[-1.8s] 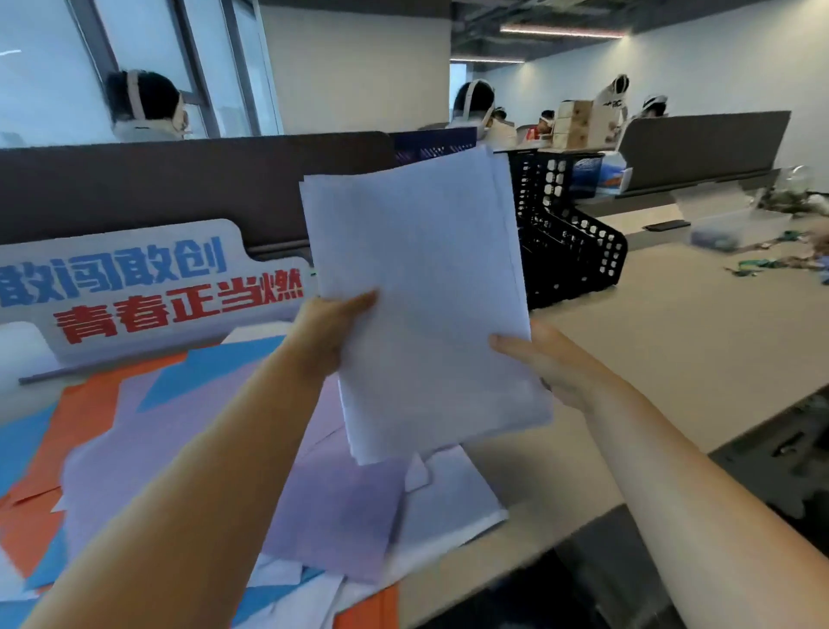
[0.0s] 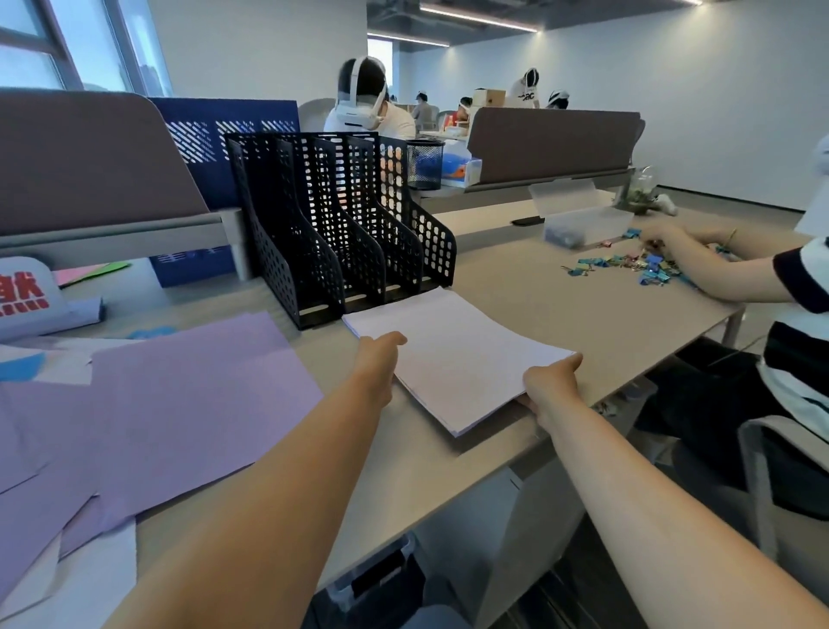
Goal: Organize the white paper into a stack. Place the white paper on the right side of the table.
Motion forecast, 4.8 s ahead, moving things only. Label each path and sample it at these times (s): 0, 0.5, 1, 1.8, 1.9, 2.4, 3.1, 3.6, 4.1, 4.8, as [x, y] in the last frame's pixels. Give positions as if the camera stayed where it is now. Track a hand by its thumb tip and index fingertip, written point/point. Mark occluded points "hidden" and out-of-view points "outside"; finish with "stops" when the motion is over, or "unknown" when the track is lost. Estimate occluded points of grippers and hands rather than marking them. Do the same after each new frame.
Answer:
stack of white paper: [456, 355] [463, 359] [369, 390] stops
white paper sheet: [91, 584] [91, 584] [91, 584] [91, 584] outside [20, 620] outside outside outside [13, 463]
left hand: [408, 340]/[394, 340] [404, 357]/[399, 352] [214, 379]/[211, 368] outside outside outside outside outside outside outside

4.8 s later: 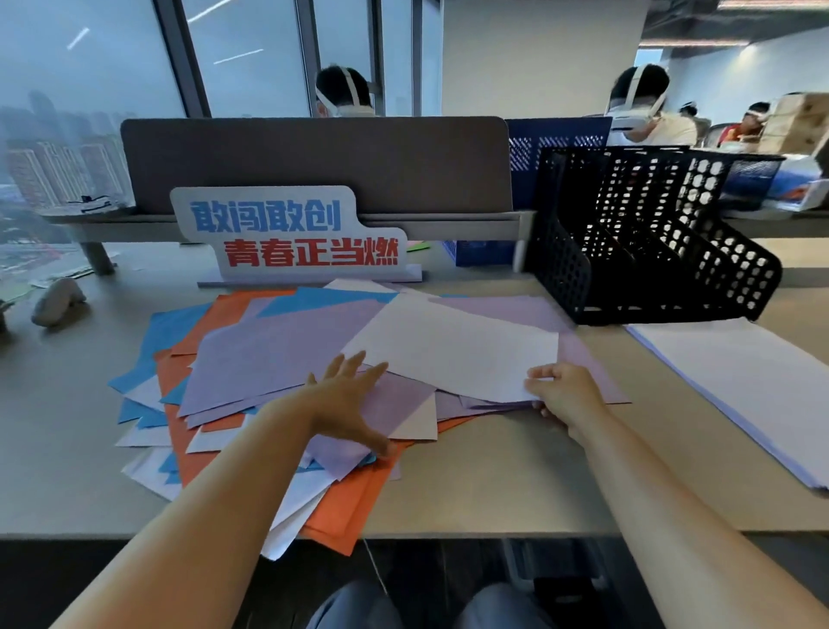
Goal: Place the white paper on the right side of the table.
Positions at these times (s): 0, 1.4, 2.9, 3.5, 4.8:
white paper sheet: [453, 348] [395, 328] [395, 328] [419, 303] [467, 326]
few white paper sheets: hidden hidden [305, 314] [415, 322] [461, 328]
bunch of purple sheets: [272, 357] [277, 340] hidden [285, 323] [285, 323]
blue paper sheet: hidden hidden [221, 257] [201, 417] [201, 417]
left hand: [393, 445]/[384, 355] [222, 341]/[227, 357] [256, 288]/[290, 293] [333, 309]/[296, 284] [393, 375]/[375, 345]
right hand: [524, 383]/[525, 377] [334, 420]/[349, 360] [372, 312]/[367, 316] [494, 330]/[517, 308] [425, 371]/[428, 361]

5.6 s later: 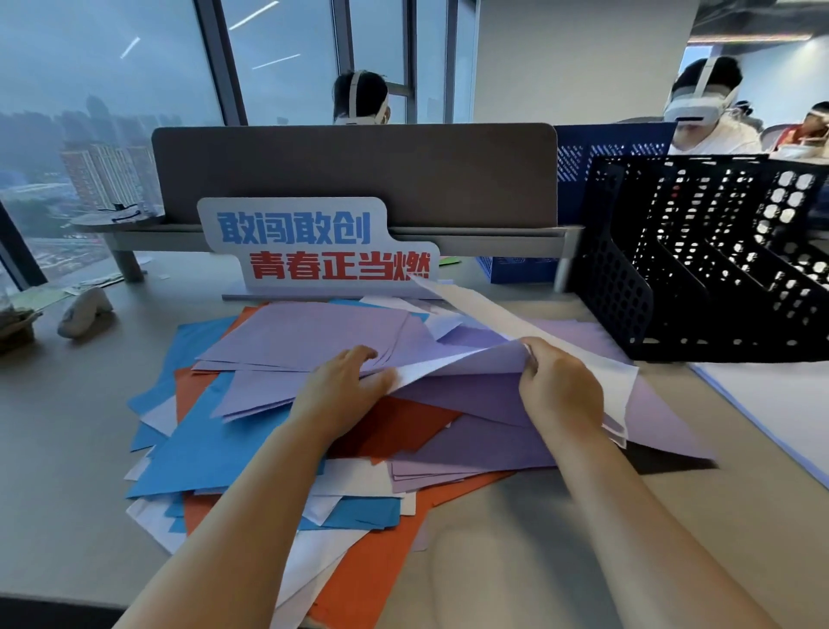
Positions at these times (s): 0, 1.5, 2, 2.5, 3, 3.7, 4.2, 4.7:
white paper sheet: [570, 353] [570, 353] [570, 353] [567, 400] [573, 392] [578, 399] [573, 398] [581, 405]
few white paper sheets: [602, 396] [602, 396] [602, 396] [570, 410] [576, 397] [580, 404] [575, 401] [584, 408]
white paper sheet: [460, 361] [592, 336] [632, 305] [569, 391] [575, 382] [580, 390] [574, 391] [583, 398]
left hand: [392, 369]/[375, 352] [581, 242]/[628, 213] [558, 233]/[582, 237] [509, 450]/[518, 399] [504, 425]/[514, 392] [475, 439]/[497, 433] [483, 447]/[497, 434] [469, 436]/[495, 396]
right hand: [534, 352]/[522, 334] [703, 338]/[671, 321] [769, 328]/[734, 277] [649, 457]/[606, 423] [560, 431]/[547, 383] [574, 429]/[552, 400] [555, 431]/[546, 421] [554, 432]/[541, 422]

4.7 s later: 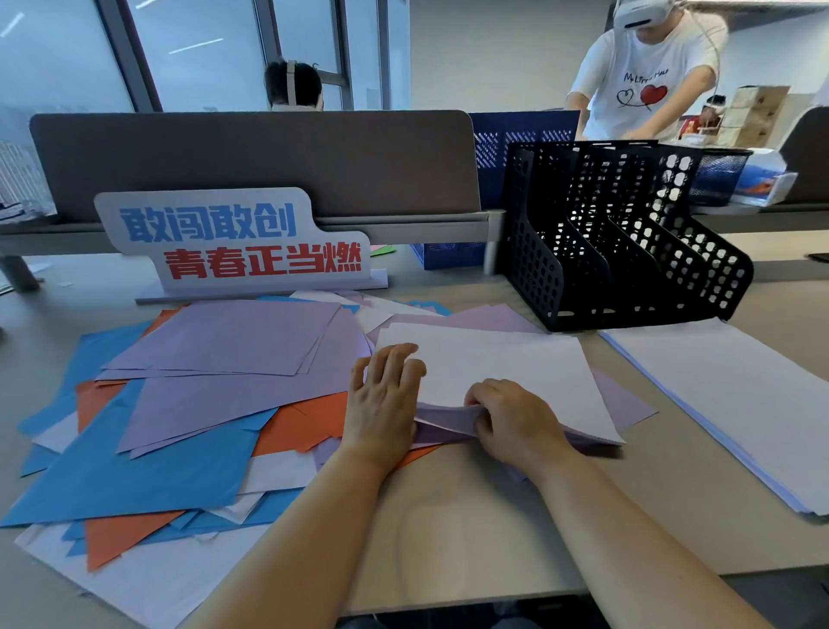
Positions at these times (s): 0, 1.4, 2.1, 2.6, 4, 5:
stack of white paper: [738, 402] [738, 402] [738, 402] [738, 402] [748, 403] [646, 351]
white paper sheet: [499, 376] [501, 371] [491, 368] [602, 385] [788, 405] hidden
few white paper sheets: [499, 379] [500, 375] [492, 372] [608, 388] [795, 406] hidden
white paper sheet: [499, 370] [501, 366] [490, 365] [595, 380] [786, 405] hidden
left hand: [397, 418]/[417, 375] [394, 422]/[426, 359] [404, 392]/[418, 376] [476, 362]/[489, 351] [762, 450]/[717, 405] [378, 404]/[350, 357]
right hand: [475, 404]/[464, 397] [477, 396]/[461, 396] [597, 390]/[622, 393] [675, 428]/[667, 409] outside [426, 357]/[426, 341]

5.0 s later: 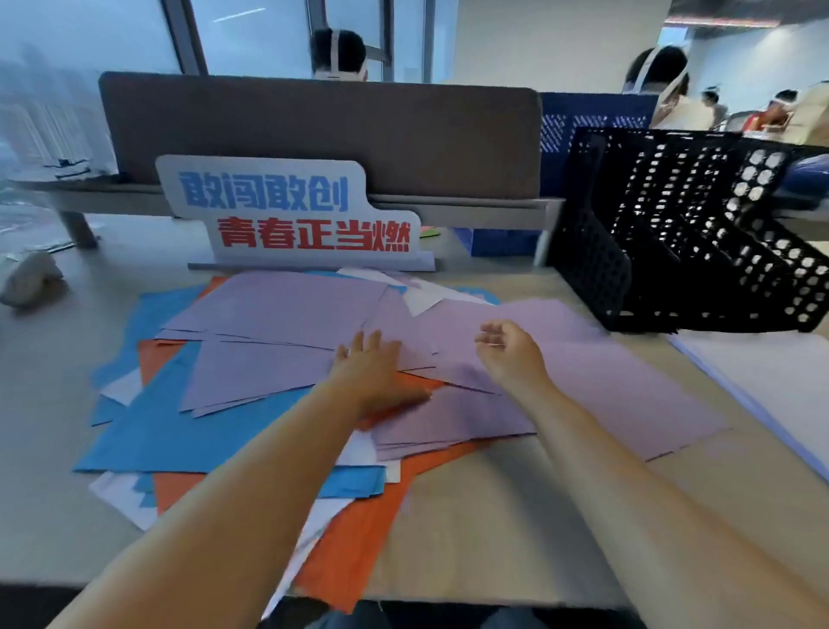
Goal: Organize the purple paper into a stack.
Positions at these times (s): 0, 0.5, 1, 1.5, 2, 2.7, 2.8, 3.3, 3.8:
white paper sheet: [425, 298] [425, 298] [425, 298] [425, 298] [364, 327] [363, 320] [365, 310] [361, 249] [345, 290]
bunch of purple sheets: [278, 327] [262, 302] [191, 329] [126, 334] stops
left hand: [429, 388]/[401, 339] [354, 369]/[348, 311] [295, 348]/[288, 316] [308, 377]/[310, 331] [336, 370]/[319, 331] [346, 352]/[316, 327] [330, 338]/[317, 318] [319, 249]/[332, 249] [312, 286]/[318, 283]
right hand: [481, 345]/[480, 329] [397, 308]/[421, 285] [366, 323]/[386, 299] [334, 364]/[376, 318] [337, 352]/[377, 312] [377, 324]/[366, 315] [379, 302]/[370, 294] [413, 313]/[438, 310] [412, 314]/[437, 310]

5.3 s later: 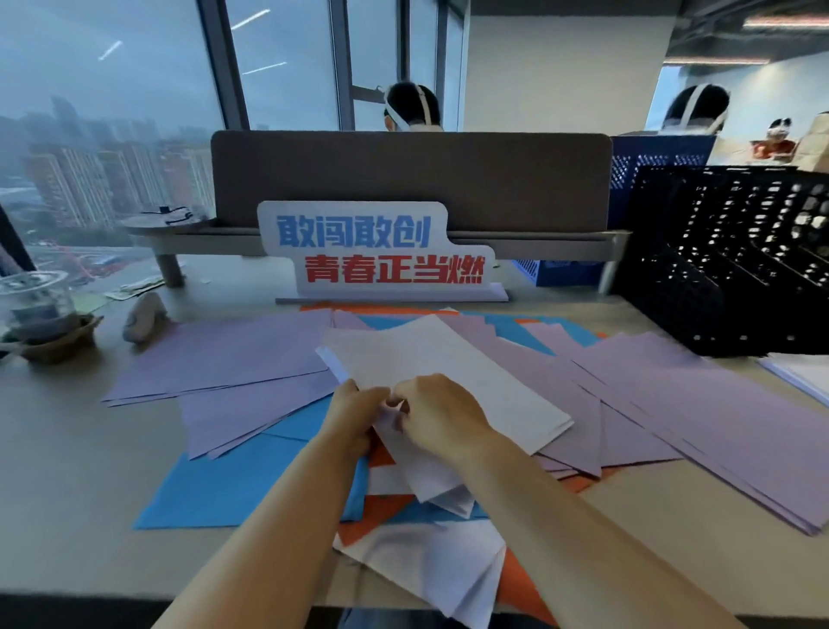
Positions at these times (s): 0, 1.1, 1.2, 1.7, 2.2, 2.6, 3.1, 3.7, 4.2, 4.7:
white paper sheet: [453, 370] [487, 411] [481, 411] [545, 402] [576, 407] [576, 415] [580, 419] [615, 418] [644, 410] [670, 408]
few white paper sheets: [486, 396] [487, 419] [481, 420] [545, 408] [577, 413] [577, 422] [582, 425] [615, 422] [644, 413] [674, 413]
bunch of purple sheets: [227, 366] [227, 366] [227, 366] [227, 366] [227, 366] [227, 366] [227, 366] [227, 366] [224, 358] [147, 379]
blue paper sheet: [227, 480] [227, 480] [227, 480] [227, 480] [227, 480] [227, 480] [227, 480] [261, 429] [245, 406] [224, 369]
left hand: [388, 402]/[386, 393] [406, 428]/[397, 376] [391, 421]/[393, 370] [458, 515]/[463, 413] [469, 496]/[470, 448] [470, 479]/[472, 438] [456, 474]/[478, 454] [461, 417]/[469, 405] [458, 344]/[455, 337] [482, 314]/[475, 296]
right hand: [391, 407]/[387, 395] [533, 412]/[538, 394] [538, 425]/[534, 395] [568, 433]/[572, 411] [590, 456]/[595, 420] [593, 462]/[600, 428] [597, 460]/[610, 449] [688, 456]/[707, 451] [715, 467]/[725, 455] [726, 449]/[731, 447]

